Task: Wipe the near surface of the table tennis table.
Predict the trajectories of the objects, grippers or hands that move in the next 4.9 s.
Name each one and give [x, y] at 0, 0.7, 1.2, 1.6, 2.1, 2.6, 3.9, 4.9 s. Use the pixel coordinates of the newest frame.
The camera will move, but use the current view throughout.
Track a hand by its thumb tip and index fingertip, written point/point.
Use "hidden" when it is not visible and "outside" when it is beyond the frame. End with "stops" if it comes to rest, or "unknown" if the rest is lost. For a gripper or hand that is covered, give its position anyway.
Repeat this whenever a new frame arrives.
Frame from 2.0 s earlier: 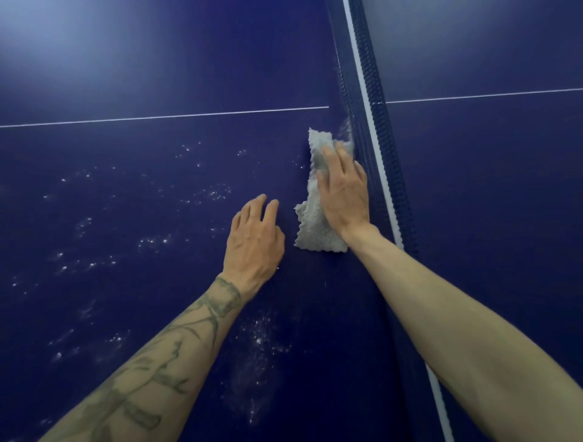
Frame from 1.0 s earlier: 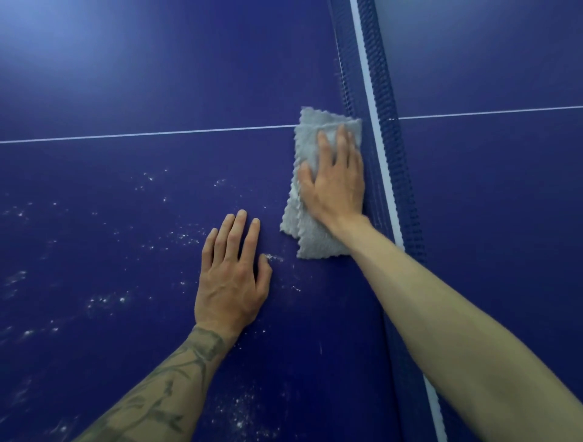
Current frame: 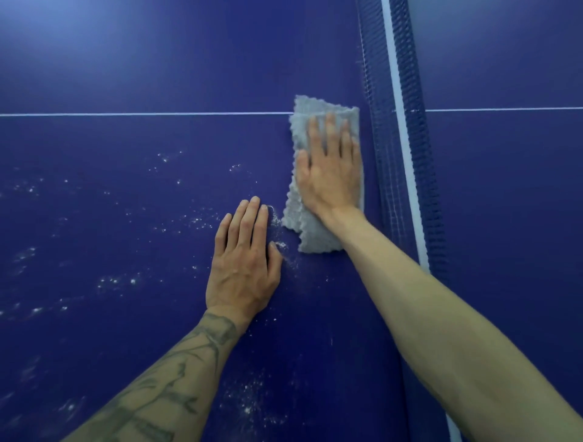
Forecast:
light gray cleaning cloth: [326, 175] [319, 256] [317, 264] [300, 279] [304, 302] [317, 340] [321, 369] [339, 407]
left hand: [265, 242]/[256, 206] [227, 282]/[208, 247] [226, 281]/[209, 247] [226, 280]/[210, 246] [226, 281]/[210, 246] [223, 285]/[212, 251] [220, 379]/[206, 339] [220, 382]/[207, 343]
right hand: [302, 150]/[317, 114] [289, 238]/[296, 196] [289, 247]/[290, 206] [273, 263]/[274, 221] [278, 285]/[280, 243] [288, 324]/[291, 280] [300, 345]/[318, 303] [318, 383]/[339, 343]

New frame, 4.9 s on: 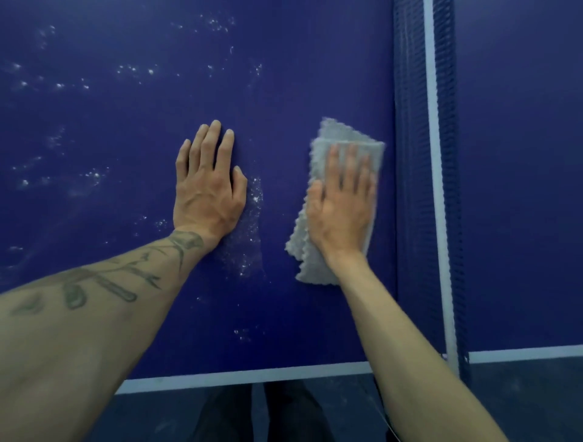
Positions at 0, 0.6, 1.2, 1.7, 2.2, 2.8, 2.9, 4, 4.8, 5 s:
light gray cleaning cloth: [338, 203] [309, 274] [324, 311] [333, 320] [359, 333] [340, 324] [317, 316] [175, 310] [215, 239] [177, 277]
left hand: [234, 165]/[223, 129] [227, 256]/[213, 220] [225, 255]/[211, 220] [224, 255]/[211, 220] [224, 256]/[212, 221] [224, 255]/[211, 222] [223, 256]/[210, 222] [94, 248]/[82, 210] stops
right hand: [321, 180]/[343, 144] [284, 258]/[289, 215] [300, 295]/[307, 255] [310, 304]/[321, 264] [340, 312]/[361, 277] [323, 306]/[348, 273] [300, 294]/[321, 258] [152, 290]/[159, 247] [194, 211]/[223, 177] [155, 257]/[161, 214]

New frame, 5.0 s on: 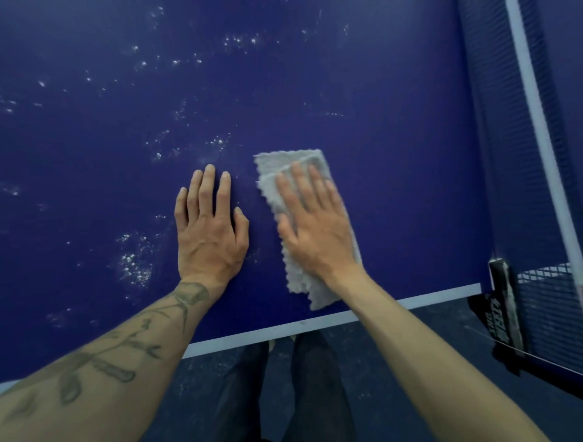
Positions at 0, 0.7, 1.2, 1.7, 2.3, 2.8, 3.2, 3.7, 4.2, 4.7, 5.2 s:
light gray cleaning cloth: [308, 226] [358, 173] [362, 145] [341, 114] [335, 82] [338, 60] [330, 53] [340, 29] [330, 12] outside outside
left hand: [232, 207]/[217, 172] [229, 204]/[216, 172] [221, 125]/[205, 92] [222, 125]/[205, 92] [223, 125]/[205, 93] [210, 118]/[197, 84] [203, 79]/[188, 48] [204, 79]/[187, 46] [202, 80]/[186, 48] [201, 59]/[182, 26] [200, 60]/[181, 27]
right hand: [284, 211]/[287, 169] [336, 151]/[351, 113] [338, 124]/[351, 85] [320, 101]/[336, 64] [316, 67]/[335, 32] [317, 46]/[332, 9] [309, 40]/[327, 5] [321, 13]/outside outside outside outside

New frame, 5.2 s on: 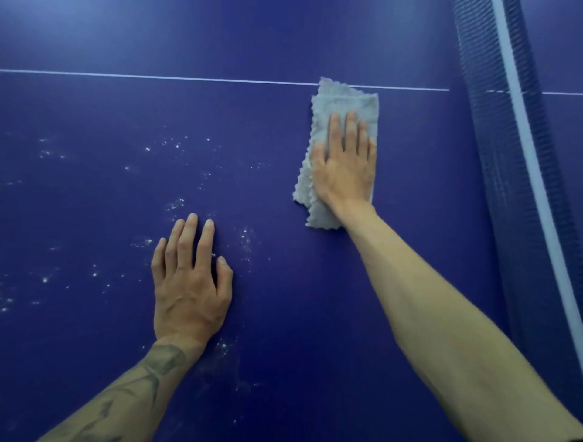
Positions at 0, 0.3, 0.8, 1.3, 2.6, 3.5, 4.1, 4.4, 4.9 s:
light gray cleaning cloth: [340, 154] [296, 189] [304, 179] [267, 188] [210, 187] [267, 210] [234, 242] [283, 281] [276, 310]
left hand: [214, 258]/[200, 223] [214, 258]/[200, 223] [215, 256]/[200, 222] [183, 260]/[164, 226] [139, 265]/[115, 229] [136, 265]/[116, 229] [134, 265]/[118, 232] [132, 265]/[116, 231] [119, 325]/[104, 286]
right hand: [321, 143]/[341, 111] [274, 186]/[278, 147] [281, 172]/[290, 135] [242, 184]/[250, 145] [181, 179]/[193, 139] [243, 201]/[264, 164] [209, 234]/[225, 193] [259, 274]/[270, 232] [254, 301]/[266, 257]

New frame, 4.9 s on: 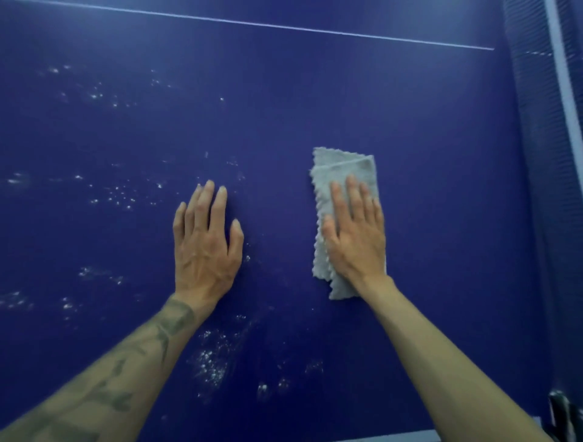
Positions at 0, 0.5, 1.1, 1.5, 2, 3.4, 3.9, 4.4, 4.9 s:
light gray cleaning cloth: [348, 222] [334, 238] [336, 223] [334, 257] [325, 268] [297, 318] [279, 353] [276, 352] [268, 381]
left hand: [229, 220]/[215, 190] [225, 256]/[212, 224] [225, 256]/[213, 223] [224, 255]/[213, 223] [223, 253]/[214, 223] [212, 280]/[202, 246] [216, 340]/[206, 304] [212, 339]/[204, 304] [209, 341]/[202, 306]
right hand: [330, 214]/[340, 180] [313, 232]/[324, 197] [318, 213]/[334, 181] [313, 250]/[323, 213] [304, 262]/[312, 225] [278, 316]/[281, 276] [256, 353]/[259, 311] [252, 349]/[259, 308] [246, 374]/[257, 333]

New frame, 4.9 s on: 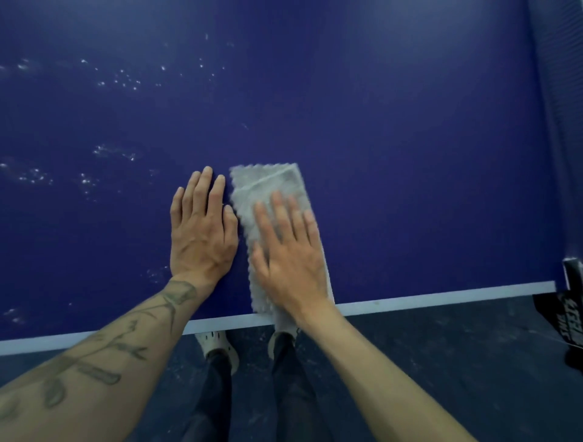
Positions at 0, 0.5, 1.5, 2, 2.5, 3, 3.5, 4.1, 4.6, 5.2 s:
light gray cleaning cloth: [282, 244] [259, 242] [186, 230] [174, 221] [192, 179] [197, 154] [206, 115] [178, 93] [178, 105] [186, 120]
left hand: [222, 206]/[213, 176] [187, 207]/[178, 176] [105, 203]/[97, 170] [102, 202]/[96, 169] [105, 203]/[97, 169] [106, 203]/[97, 169] [103, 161]/[92, 131] [111, 96]/[94, 63] stops
right hand: [261, 240]/[268, 199] [234, 235]/[248, 195] [163, 221]/[179, 181] [152, 212]/[167, 172] [169, 170]/[191, 133] [174, 144]/[194, 106] [183, 103]/[202, 67] [152, 83]/[162, 44] [156, 101]/[163, 59] [166, 118]/[170, 78]

